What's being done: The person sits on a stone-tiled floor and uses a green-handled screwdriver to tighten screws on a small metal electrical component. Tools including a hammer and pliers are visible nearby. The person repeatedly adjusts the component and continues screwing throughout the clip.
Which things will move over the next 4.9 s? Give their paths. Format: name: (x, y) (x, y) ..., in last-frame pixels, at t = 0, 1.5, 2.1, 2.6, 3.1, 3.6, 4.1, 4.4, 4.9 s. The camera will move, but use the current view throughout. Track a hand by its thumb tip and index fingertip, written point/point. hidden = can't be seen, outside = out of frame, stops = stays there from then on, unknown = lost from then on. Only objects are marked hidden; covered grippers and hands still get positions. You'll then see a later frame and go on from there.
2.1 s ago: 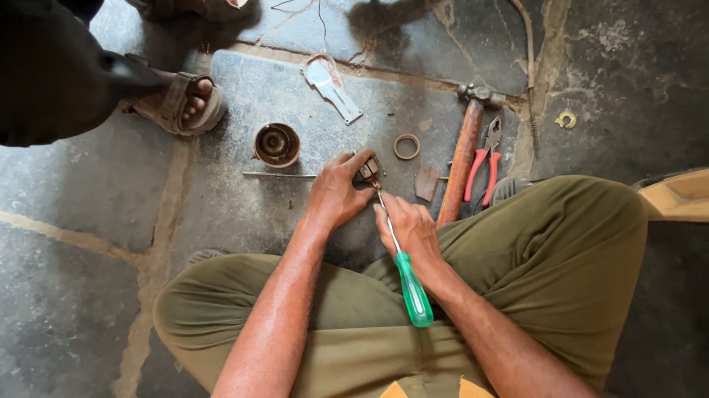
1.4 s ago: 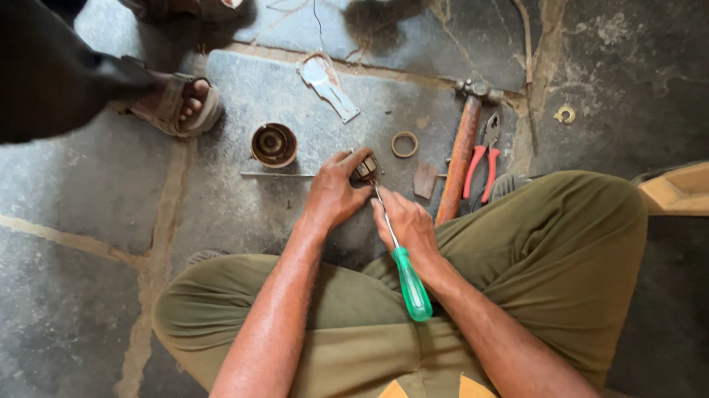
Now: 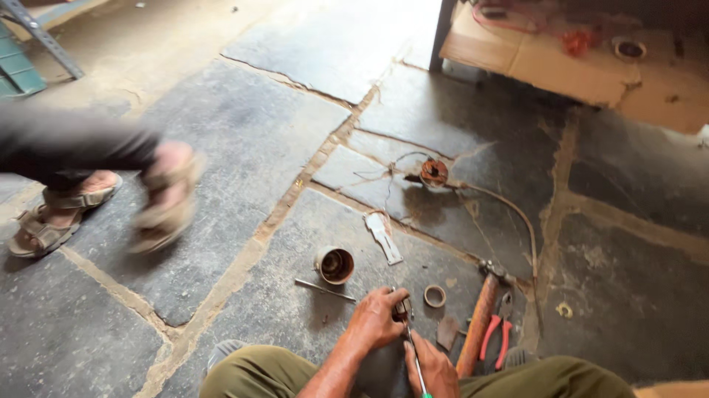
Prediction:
green-handled screwdriver: (422, 381) (422, 392) outside stops

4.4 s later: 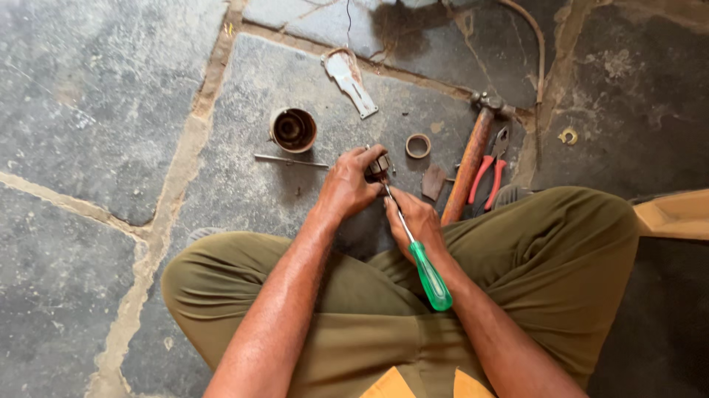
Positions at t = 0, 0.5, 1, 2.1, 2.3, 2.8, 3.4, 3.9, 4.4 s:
green-handled screwdriver: (415, 248) (413, 248) (420, 243) (424, 247) (424, 245) (426, 245) stops

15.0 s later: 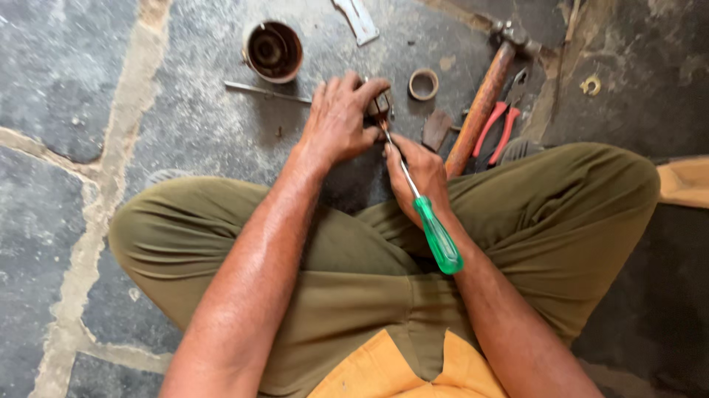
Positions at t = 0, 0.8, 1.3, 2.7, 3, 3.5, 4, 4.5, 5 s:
green-handled screwdriver: (422, 205) (440, 178) (441, 177) (453, 175) (453, 176) (453, 181) (432, 192) (429, 189) (417, 194)
small metal motor armature: (379, 105) (349, 110) (346, 113) (374, 109) (379, 107) (378, 108) (376, 108) (368, 92) (365, 94)
left hand: (376, 131)/(385, 85) (345, 127)/(360, 95) (332, 130)/(356, 98) (361, 125)/(380, 90) (373, 124)/(381, 87) (373, 132)/(389, 84) (370, 138)/(383, 87) (365, 119)/(374, 68) (362, 115)/(370, 68)
right hand: (391, 147)/(392, 134) (423, 108)/(409, 102) (425, 109)/(409, 105) (432, 108)/(415, 106) (431, 107)/(415, 105) (427, 115)/(409, 113) (393, 134)/(386, 135) (395, 128)/(388, 125) (377, 137)/(375, 126)

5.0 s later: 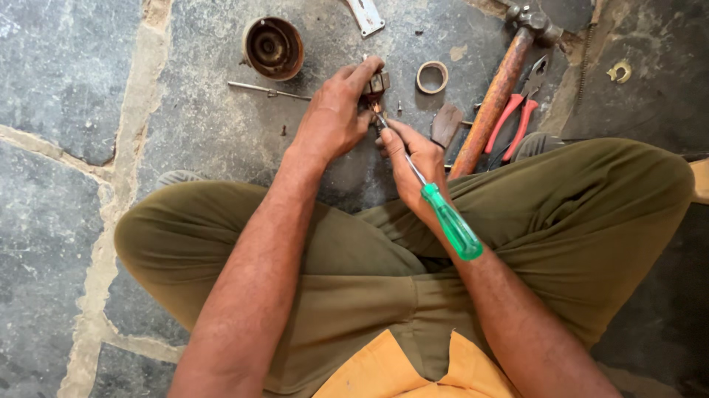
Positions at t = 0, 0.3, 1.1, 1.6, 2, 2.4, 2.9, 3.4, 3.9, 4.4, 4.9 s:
green-handled screwdriver: (429, 190) (425, 194) (412, 204) (411, 203) (414, 201) (412, 207) (422, 199) (410, 207) (431, 194) (422, 197) (419, 200)

